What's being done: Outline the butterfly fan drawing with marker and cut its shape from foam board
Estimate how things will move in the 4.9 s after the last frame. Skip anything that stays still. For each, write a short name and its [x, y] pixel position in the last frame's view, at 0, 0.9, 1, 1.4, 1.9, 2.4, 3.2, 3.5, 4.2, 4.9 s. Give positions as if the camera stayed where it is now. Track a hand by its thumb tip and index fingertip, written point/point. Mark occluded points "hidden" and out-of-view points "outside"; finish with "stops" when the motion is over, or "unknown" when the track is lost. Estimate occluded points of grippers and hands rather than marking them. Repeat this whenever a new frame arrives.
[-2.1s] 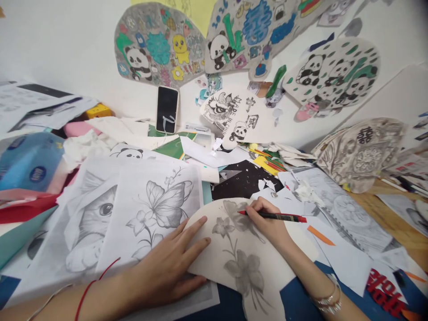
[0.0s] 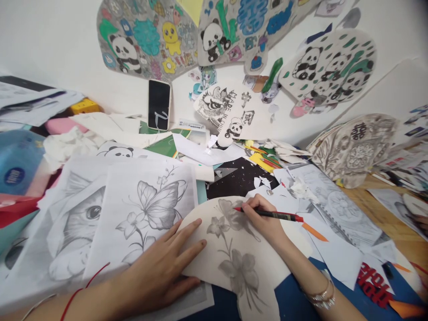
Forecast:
red and black marker pen: [269, 213] [269, 212] [269, 211] [271, 212] [269, 213] [271, 220] [276, 219] [271, 227] [264, 202] [257, 204]
left hand: [194, 275]/[207, 243] [195, 274]/[206, 243] [195, 274]/[206, 243] [196, 274]/[207, 243] [195, 274]/[206, 243] [196, 276]/[206, 241] [195, 274]/[205, 243] [195, 276]/[206, 244] [196, 278]/[206, 243] [197, 284]/[205, 244]
right hand: [244, 204]/[253, 213] [247, 200]/[254, 210] [247, 200]/[255, 211] [248, 200]/[257, 211] [246, 201]/[256, 211] [244, 213]/[254, 223] [250, 209]/[262, 221] [244, 219]/[255, 229] [240, 198]/[251, 205] [234, 200]/[245, 208]

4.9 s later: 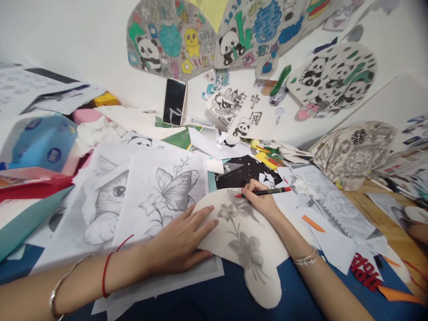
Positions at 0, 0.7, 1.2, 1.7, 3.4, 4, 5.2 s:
red and black marker pen: [263, 193] [296, 192] [286, 195] [282, 182] [255, 209] [257, 206] [261, 213]
small white tissue wad: hidden hidden hidden [275, 178] hidden hidden [247, 195]
left hand: [211, 254]/[218, 223] [217, 253]/[218, 219] [245, 218]/[243, 193] [243, 217]/[245, 191] [229, 194]/[231, 199] [236, 193]/[233, 197] [238, 192]/[232, 198]
right hand: [242, 189]/[252, 196] [275, 176]/[271, 180] [277, 190]/[279, 189] [276, 179]/[282, 176] [247, 196]/[249, 200] [251, 194]/[251, 197] [251, 200]/[254, 204]

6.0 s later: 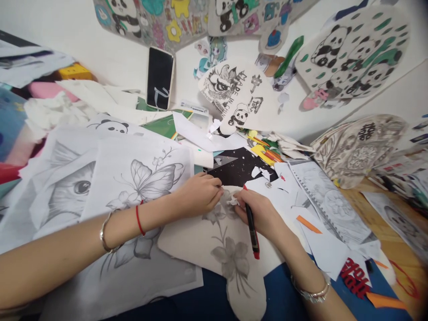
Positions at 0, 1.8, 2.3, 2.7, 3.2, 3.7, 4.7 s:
red and black marker pen: [251, 223] [267, 198] [289, 190] [274, 201] [262, 203] [262, 199] [248, 186]
small white tissue wad: [233, 202] [245, 187] [287, 171] hidden hidden hidden hidden
left hand: [223, 192]/[219, 196] [223, 180]/[227, 182] [208, 309]/[230, 290] outside [199, 318]/[211, 298] [201, 312]/[216, 287] [202, 287]/[213, 273]
right hand: [238, 206]/[242, 210] [246, 188]/[256, 186] [287, 184]/[291, 181] [274, 189]/[275, 192] [255, 190]/[264, 193] [255, 186]/[263, 189] [220, 192]/[231, 199]

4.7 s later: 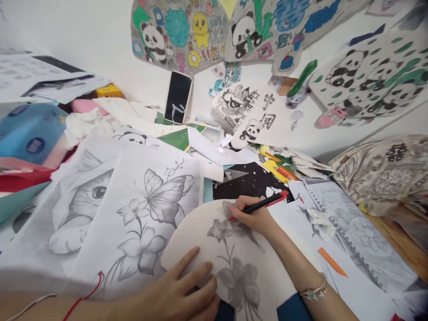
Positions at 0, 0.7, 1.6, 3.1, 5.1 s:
red and black marker pen: [259, 205] [256, 203] [258, 205] [321, 200] [375, 244]
foam board fan with butterfly and flower drawing: [235, 259] [235, 259] [235, 259] [235, 259] [271, 208]
left hand: [206, 319]/[219, 303] outside/[220, 304] outside/[220, 306] outside/[220, 308] outside
right hand: [229, 209]/[241, 217] [229, 208]/[241, 214] [231, 207]/[243, 215] [285, 194]/[293, 205] [336, 219]/[354, 220]

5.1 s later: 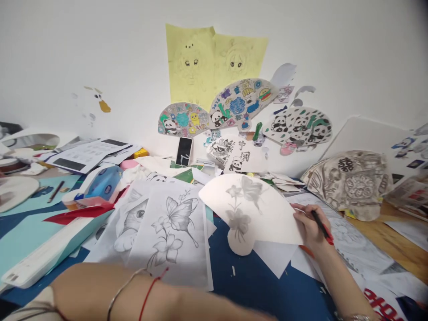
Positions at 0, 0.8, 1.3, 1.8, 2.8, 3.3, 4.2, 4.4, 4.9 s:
red and black marker pen: [321, 226] [277, 233] [298, 230] [358, 230] [254, 248] stops
foam board fan with butterfly and flower drawing: [249, 210] [231, 188] [274, 184] outside outside stops
left hand: [232, 310]/[251, 312] [195, 195]/[198, 192] [209, 207]/[211, 206] [214, 218]/[215, 224] [217, 225]/[215, 234] stops
right hand: [294, 214]/[307, 213] [264, 221]/[275, 221] [290, 222]/[302, 220] [355, 224]/[367, 227] [255, 241]/[247, 237] stops

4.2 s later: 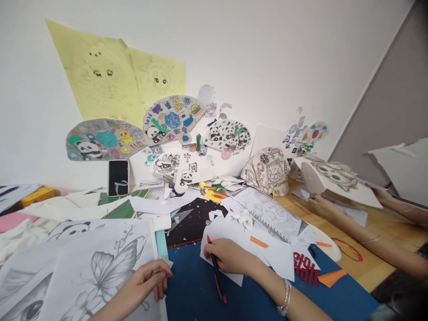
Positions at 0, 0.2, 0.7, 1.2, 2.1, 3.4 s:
red and black marker pen: [215, 269] [215, 269] [216, 269] [216, 268] [224, 239] [293, 129]
foam board fan with butterfly and flower drawing: [320, 199] [320, 199] [320, 199] [320, 199] [320, 199] [263, 166]
left hand: [170, 269]/[170, 278] [170, 267]/[171, 277] [170, 268]/[171, 278] [170, 268]/[171, 277] [169, 268]/[171, 277] [166, 265]/[170, 268]
right hand: [217, 258]/[207, 259] [217, 258]/[207, 259] [217, 258]/[207, 260] [217, 259]/[208, 259] [231, 231]/[223, 230] [293, 128]/[291, 121]

